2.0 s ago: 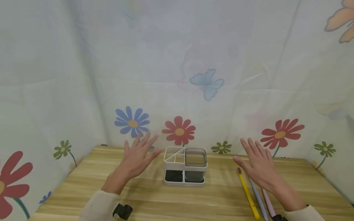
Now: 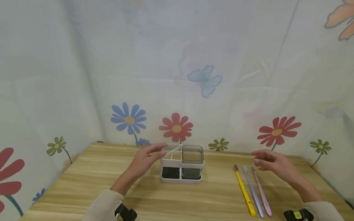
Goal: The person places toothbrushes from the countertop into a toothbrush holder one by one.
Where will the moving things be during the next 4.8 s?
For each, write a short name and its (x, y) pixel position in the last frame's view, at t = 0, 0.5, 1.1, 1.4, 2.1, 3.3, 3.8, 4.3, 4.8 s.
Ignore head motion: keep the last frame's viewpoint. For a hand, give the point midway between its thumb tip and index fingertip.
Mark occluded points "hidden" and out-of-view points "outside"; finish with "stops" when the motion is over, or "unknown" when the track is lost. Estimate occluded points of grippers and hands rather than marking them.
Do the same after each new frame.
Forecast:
pink toothbrush: (261, 190) (261, 190) (261, 190) (261, 190) (262, 191) (262, 186) (259, 173) (252, 163) (237, 152)
right hand: (247, 155) (248, 160) (251, 171) (252, 175) (251, 178) (251, 175) (250, 162) (245, 154) (232, 144)

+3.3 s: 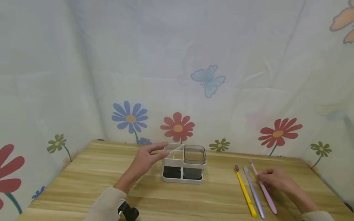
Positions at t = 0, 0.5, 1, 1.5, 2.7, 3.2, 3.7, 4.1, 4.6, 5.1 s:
pink toothbrush: (263, 187) (260, 174) (254, 164) (239, 153) (196, 135) (187, 130) (186, 132) (184, 137) (181, 145) (180, 150)
right hand: (252, 176) (251, 163) (246, 154) (234, 145) (193, 129) (183, 125) (183, 126) (181, 130) (177, 138) (176, 142)

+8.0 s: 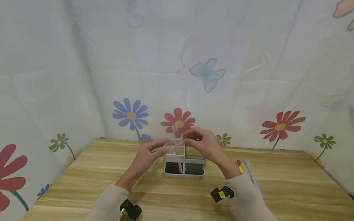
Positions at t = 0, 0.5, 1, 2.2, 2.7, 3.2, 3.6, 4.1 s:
right hand: (180, 139) (188, 138) (202, 141) (238, 155) (244, 161) (245, 168) (244, 170) (244, 172)

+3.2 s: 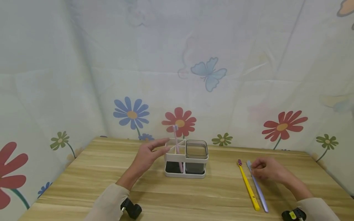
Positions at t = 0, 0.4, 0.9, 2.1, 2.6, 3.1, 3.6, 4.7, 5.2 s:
lavender-blue toothbrush: (257, 185) (257, 185) (256, 185) (252, 162) (247, 157) (236, 144) (212, 135) (198, 132) (193, 130)
right hand: (246, 168) (245, 170) (245, 172) (244, 151) (241, 146) (230, 136) (208, 128) (195, 126) (191, 124)

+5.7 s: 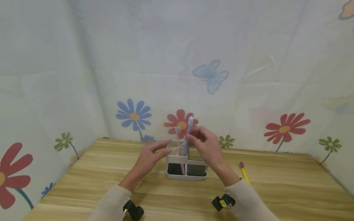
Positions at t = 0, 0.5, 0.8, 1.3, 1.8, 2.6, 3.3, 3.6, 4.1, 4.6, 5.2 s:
lavender-blue toothbrush: (187, 141) (185, 150) stops
right hand: (183, 134) (182, 142) (182, 145) (182, 146) (182, 145) (196, 133) (215, 139) (220, 140) (228, 142) (235, 145) (238, 156)

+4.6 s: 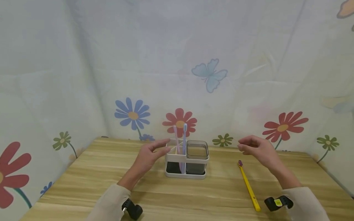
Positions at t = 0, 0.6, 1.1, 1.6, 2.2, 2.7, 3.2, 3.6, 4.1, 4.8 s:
yellow toothbrush: (248, 185) (248, 185) (248, 185) (248, 185) (251, 185) (243, 167) (232, 152) (228, 154) (227, 153) (220, 138)
right hand: (233, 144) (237, 154) (239, 164) (239, 172) (238, 174) (235, 156) (229, 144) (225, 148) (224, 149) (216, 137)

